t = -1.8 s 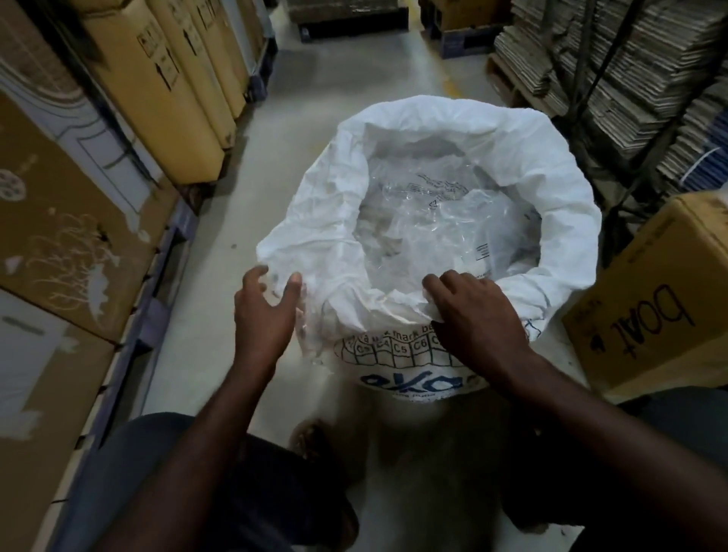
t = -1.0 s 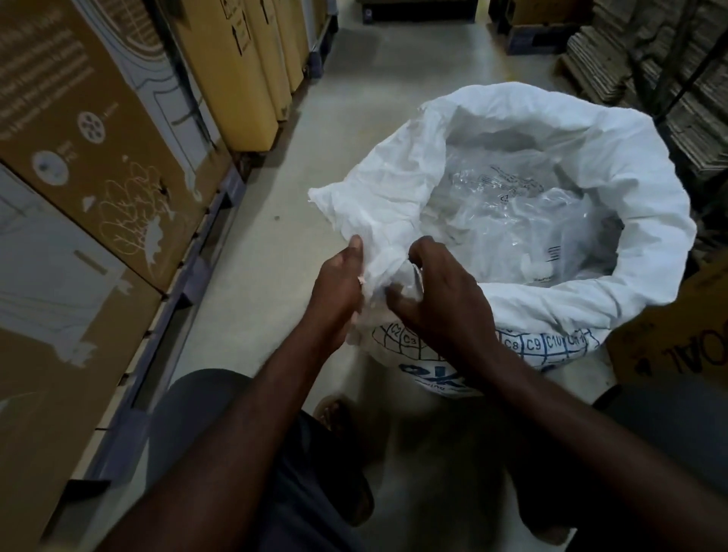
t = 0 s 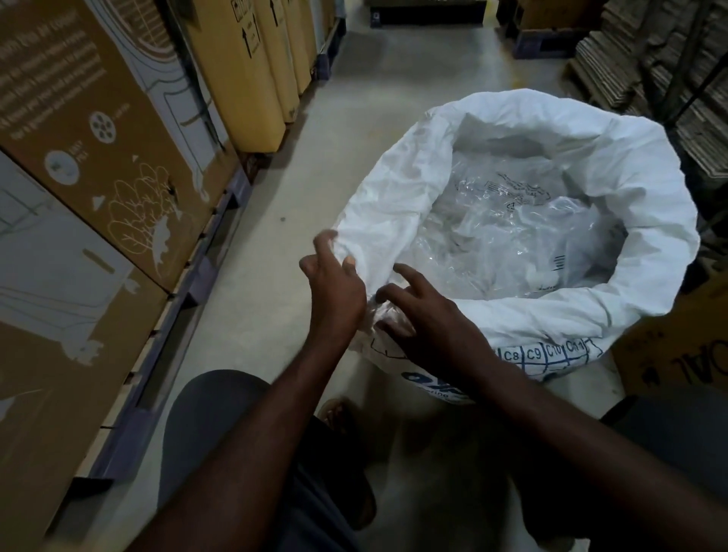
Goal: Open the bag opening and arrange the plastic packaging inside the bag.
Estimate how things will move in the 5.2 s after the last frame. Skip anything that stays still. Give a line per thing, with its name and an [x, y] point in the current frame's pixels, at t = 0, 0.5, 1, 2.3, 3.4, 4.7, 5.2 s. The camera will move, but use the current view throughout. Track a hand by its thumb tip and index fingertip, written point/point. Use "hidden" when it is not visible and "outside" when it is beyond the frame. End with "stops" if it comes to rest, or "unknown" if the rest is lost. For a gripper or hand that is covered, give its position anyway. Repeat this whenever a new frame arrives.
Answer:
white woven sack of plastic packaging: [514, 241] [507, 238] [487, 235] [512, 234] [518, 229] [497, 232] [506, 219]
left hand: [346, 256]/[337, 236] [360, 238]/[357, 241] [358, 230]/[326, 237] [401, 255]/[393, 260] [391, 234]/[357, 215] [382, 187]/[389, 184] [416, 147]/[386, 148]
right hand: [381, 323]/[380, 302] [414, 231]/[379, 218] [368, 217]/[357, 218] [347, 217]/[374, 227] [415, 299]/[391, 279] [400, 175]/[387, 173] [428, 154]/[431, 137]

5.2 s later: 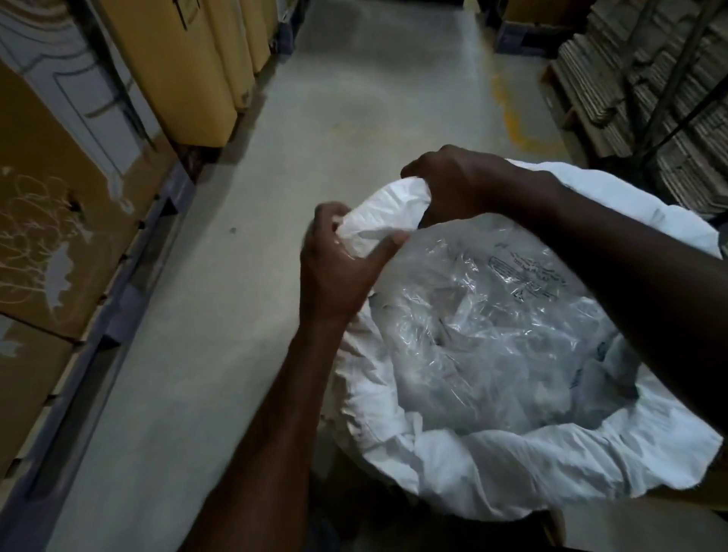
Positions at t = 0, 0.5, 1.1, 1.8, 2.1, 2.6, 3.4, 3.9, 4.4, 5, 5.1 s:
white woven sack of plastic packaging: [518, 339] [519, 345] [515, 362] [525, 363] [533, 366] [517, 367] [496, 366] [514, 355] [495, 362] [515, 370] [503, 363]
left hand: [402, 232]/[360, 218] [378, 194]/[404, 215] [467, 234]/[438, 187] [488, 226]/[473, 217] [512, 208]/[466, 198] [462, 175]/[467, 173] [432, 216]/[439, 199] [541, 216]/[553, 176] [519, 202]/[524, 194] [644, 281]/[594, 256] [629, 259]/[588, 242]
right hand: [416, 224]/[421, 201] [452, 220]/[434, 142] [454, 196]/[474, 215] [492, 195]/[498, 196] [525, 142]/[540, 174] [513, 207]/[495, 183] [539, 231]/[536, 183] [564, 190]/[561, 194] [626, 265]/[633, 232] [687, 276]/[674, 241] [656, 304]/[691, 247]

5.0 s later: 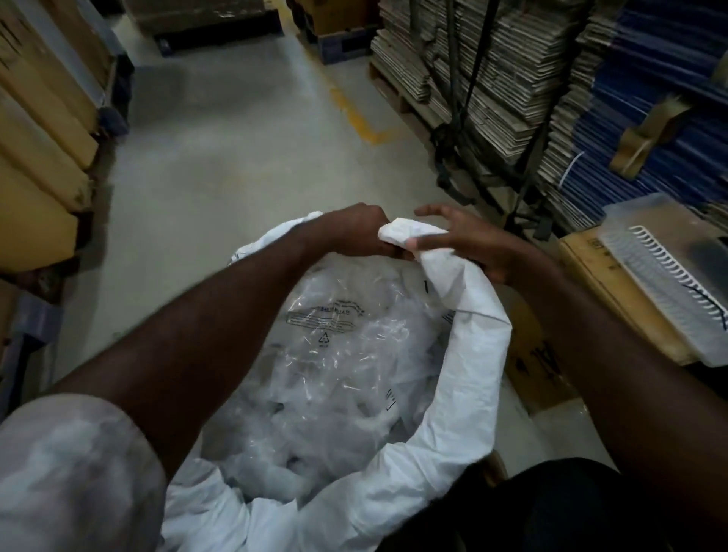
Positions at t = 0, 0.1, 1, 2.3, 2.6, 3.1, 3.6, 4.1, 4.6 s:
white woven sack of plastic packaging: [336, 381] [330, 377] [309, 372] [316, 364] [318, 366] [318, 376] [320, 386] [324, 393] [325, 390]
left hand: [409, 258]/[380, 247] [398, 242]/[371, 237] [422, 262]/[412, 261] [470, 338]/[492, 303] [440, 461]/[399, 410] [400, 466]/[400, 446] [266, 547]/[298, 470] outside/[302, 488] [188, 541]/[258, 478]
right hand: [406, 253]/[414, 218] [414, 277]/[428, 217] [447, 308]/[457, 261] [491, 318]/[473, 309] [489, 328]/[472, 311] [440, 472]/[389, 404] [429, 459]/[409, 423] [332, 511]/[317, 477] [333, 525]/[318, 501]

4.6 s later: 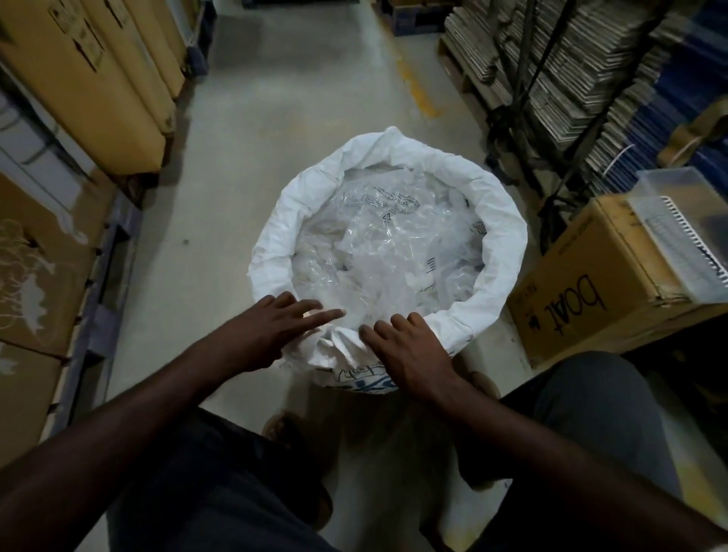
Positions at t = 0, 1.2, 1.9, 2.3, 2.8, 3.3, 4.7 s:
left hand: [275, 346]/[333, 308] [257, 264]/[259, 272] [275, 266]/[249, 224] [259, 256]/[253, 236] [293, 215]/[260, 194] [272, 173]/[272, 201] [320, 155]/[324, 154]
right hand: [380, 351]/[372, 334] [279, 365]/[297, 354] [274, 246]/[263, 237] [310, 241]/[283, 208] [292, 176]/[281, 176] [325, 157]/[312, 148] [358, 144]/[335, 136]

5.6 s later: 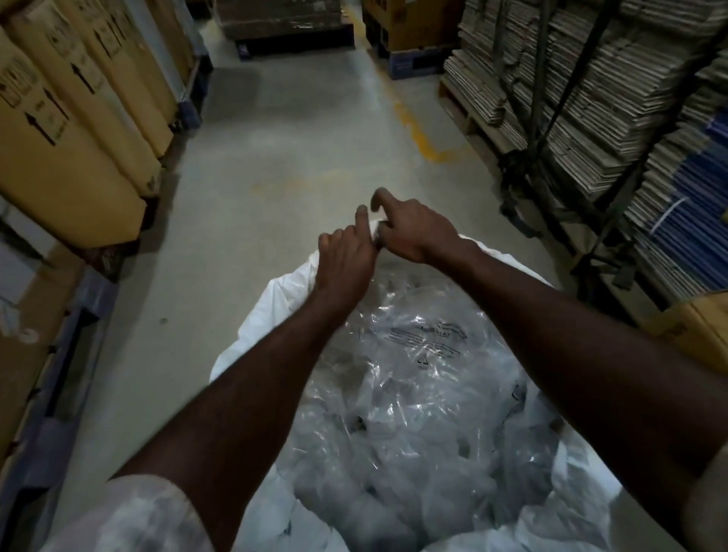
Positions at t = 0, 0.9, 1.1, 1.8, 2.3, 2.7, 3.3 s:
white woven sack of plastic packaging: [415, 398] [400, 406] [401, 404] [369, 397] [378, 411] [379, 418] [390, 445]
left hand: [376, 244]/[361, 216] [430, 249]/[432, 219] [420, 240]/[428, 230] [504, 285]/[502, 279] [559, 351]/[570, 300] [528, 503]/[515, 456] outside/[461, 541]
right hand: [382, 228]/[376, 211] [468, 250]/[452, 231] [494, 302]/[487, 253] [537, 326]/[537, 291] [587, 372]/[561, 349] [567, 390]/[575, 349] [547, 507]/[563, 474]

